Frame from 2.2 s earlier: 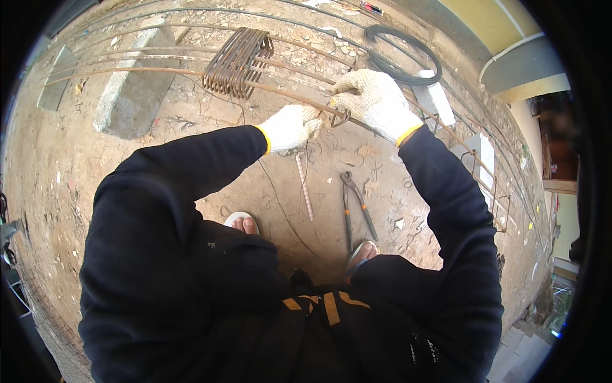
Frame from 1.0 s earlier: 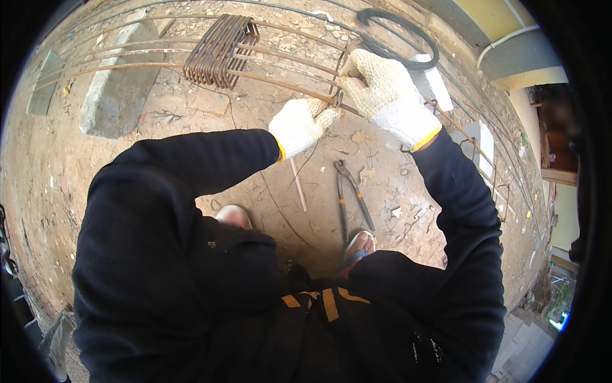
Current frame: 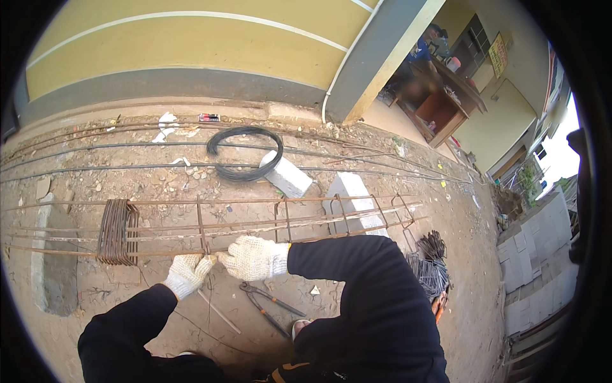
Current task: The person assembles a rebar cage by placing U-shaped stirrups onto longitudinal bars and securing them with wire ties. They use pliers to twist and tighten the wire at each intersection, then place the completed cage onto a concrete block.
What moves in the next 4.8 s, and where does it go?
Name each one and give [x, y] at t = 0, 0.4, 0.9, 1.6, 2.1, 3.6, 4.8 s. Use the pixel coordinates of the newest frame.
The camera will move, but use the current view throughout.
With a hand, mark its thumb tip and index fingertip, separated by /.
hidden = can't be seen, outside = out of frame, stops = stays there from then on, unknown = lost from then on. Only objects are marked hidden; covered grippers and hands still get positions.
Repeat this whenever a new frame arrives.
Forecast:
thin dark tie wire: [209, 273] [211, 272] [210, 274] [210, 277] [210, 269] [204, 262] [219, 243]
left hand: [212, 260]/[204, 264] [209, 253]/[207, 270] [210, 253]/[207, 268] [213, 251]/[210, 266] [220, 251]/[215, 270] [209, 266]/[205, 267] [212, 257]/[220, 259]
right hand: [237, 271]/[228, 260] [229, 258]/[233, 245] [225, 247]/[223, 238] [229, 236]/[228, 234] [224, 233]/[224, 228] [217, 255]/[203, 236] [218, 260]/[209, 252]

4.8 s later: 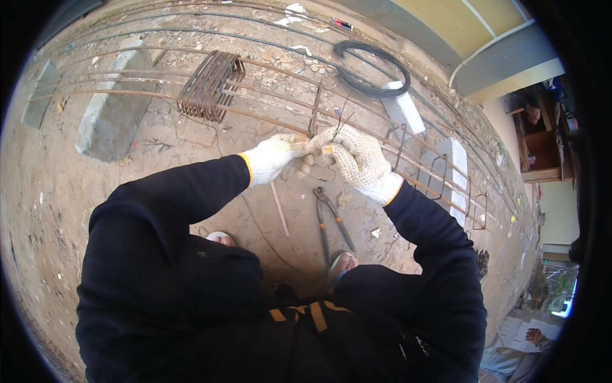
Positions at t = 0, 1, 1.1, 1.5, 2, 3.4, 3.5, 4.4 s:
steel pincer pliers with orange-banded handles: [328, 216] [328, 216] [328, 216] [329, 217] [330, 217] [341, 193] [341, 194] [348, 198]
thin dark tie wire: [333, 132] [293, 155] [296, 153] [300, 155] [270, 154] stops
left hand: [310, 146]/[315, 152] [303, 145]/[303, 153] [304, 148]/[296, 155] [324, 146]/[294, 149] [207, 228]/[203, 220] [326, 212]/[336, 222] [324, 214]/[335, 224] [317, 222]/[335, 222]
right hand: [324, 148]/[318, 137] [268, 173]/[270, 170] [257, 177]/[257, 173] [258, 190]/[248, 169] [338, 234]/[347, 225] [319, 209]/[332, 207] [325, 210]/[334, 213] [321, 239]/[334, 238]

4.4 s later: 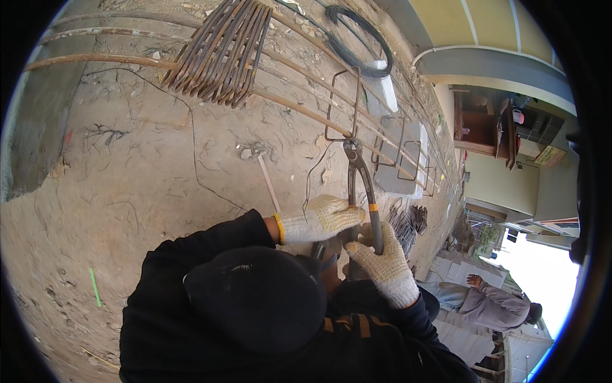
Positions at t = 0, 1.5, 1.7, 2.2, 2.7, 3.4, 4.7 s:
steel pincer pliers with orange-banded handles: [361, 191] [360, 205] [358, 206] [359, 205] [380, 200] [374, 199] [340, 205]
left hand: [351, 225]/[357, 218] [364, 175]/[365, 186] [367, 177]/[367, 188] [369, 179]/[371, 196] [382, 179]/[380, 190] [386, 179]/[385, 188] [333, 162]/[334, 166]
right hand: [354, 239]/[358, 233] [323, 280]/[375, 231] [323, 264]/[374, 236] [343, 255]/[360, 246] [369, 261]/[406, 233] [372, 261]/[385, 242] [330, 231]/[315, 237]

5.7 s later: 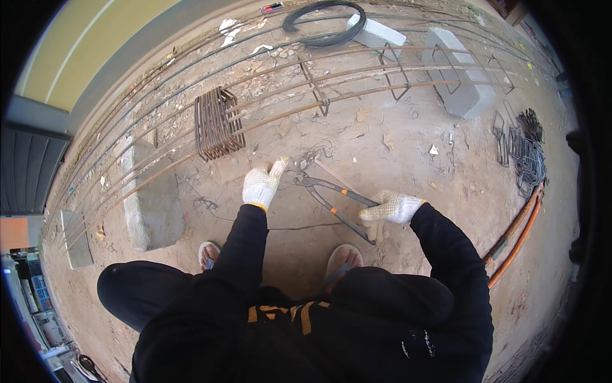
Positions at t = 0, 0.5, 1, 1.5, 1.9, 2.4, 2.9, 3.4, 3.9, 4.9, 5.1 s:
steel pincer pliers with orange-banded handles: [332, 198] [319, 166] stops
thin dark tie wire: [290, 168] [263, 173] [305, 178] [323, 174] [328, 180] [322, 178] [310, 176] [308, 177] [328, 177] [324, 185] [322, 185]
left hand: [281, 164]/[268, 175] [263, 160]/[283, 190] [304, 164]/[318, 189] [318, 180]/[310, 170] [332, 180]/[335, 168] [313, 170]/[322, 162] [298, 164]/[300, 149] [287, 156]/[297, 154] [302, 160]/[308, 153] [303, 162]/[307, 146] [299, 160]/[302, 147]
right hand: [361, 216]/[367, 221] [324, 110]/[343, 88] [326, 176]/[329, 152] [340, 170]/[335, 171] [324, 193]/[326, 200] [319, 196]/[318, 194] [318, 194]/[310, 194] [313, 195]/[311, 190] [347, 193]/[347, 185] [338, 210]/[338, 199] [336, 210]/[337, 200]

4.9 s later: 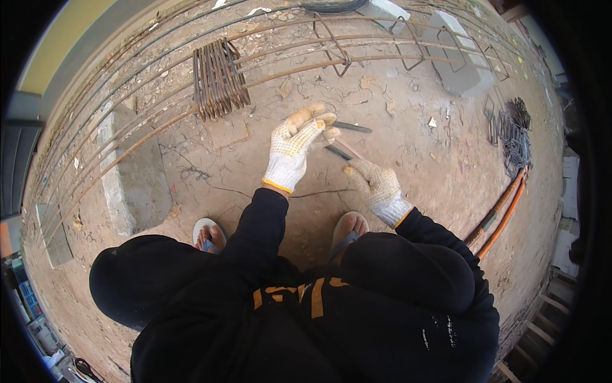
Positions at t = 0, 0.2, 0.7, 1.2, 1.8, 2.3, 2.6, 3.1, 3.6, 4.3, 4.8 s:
thin dark tie wire: [337, 148] [335, 149] [339, 145] [367, 155] [382, 128] [398, 150] [397, 148] [395, 144] [400, 147] [384, 166] [382, 186]
left hand: [318, 122]/[319, 106] [313, 120]/[314, 107] [331, 129]/[333, 118] [345, 155]/[358, 142] [350, 159]/[358, 160] [361, 170]/[371, 169] [365, 173]/[376, 177] [368, 167]/[380, 170] [369, 169]/[372, 169] [364, 167]/[367, 177] [354, 170]/[367, 166]
right hand: [350, 175]/[347, 164] [348, 175]/[347, 165] [341, 160]/[338, 155] [377, 165]/[371, 168] [411, 135]/[402, 132] [429, 126]/[425, 117] [416, 135]/[411, 122] [406, 146]/[400, 125] [397, 153]/[397, 138] [399, 173]/[391, 155] [392, 197]/[386, 197]

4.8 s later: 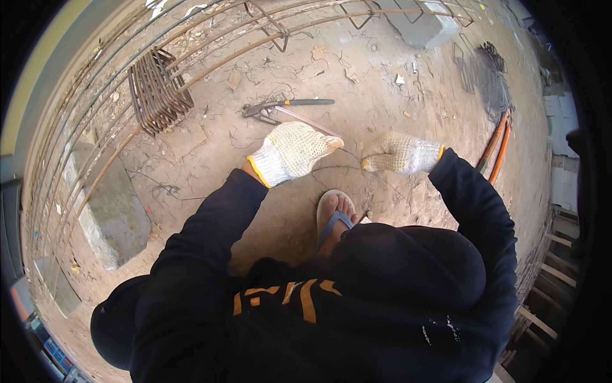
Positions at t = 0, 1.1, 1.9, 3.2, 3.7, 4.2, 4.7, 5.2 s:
thin dark tie wire: [356, 157] [355, 145] [357, 98] [289, 166] [237, 105] hidden hidden hidden
rusty rectangular rebar stirrup: [181, 79] [181, 79] [181, 79] [181, 79] [181, 79] [186, 70] [190, 67] [186, 70]
left hand: [322, 147]/[335, 140] [322, 157]/[335, 149] [314, 134]/[335, 138] [249, 167]/[264, 145] [187, 151]/[185, 91] [196, 101]/[166, 35] [192, 99]/[167, 40] [175, 111]/[144, 58]
right hand: [369, 167]/[363, 168] [381, 152]/[373, 145] [397, 116]/[412, 80] [321, 177]/[323, 180] [262, 103]/[260, 98] [166, 66]/[173, 60] [176, 61]/[188, 53] [255, 11]/[265, 8]

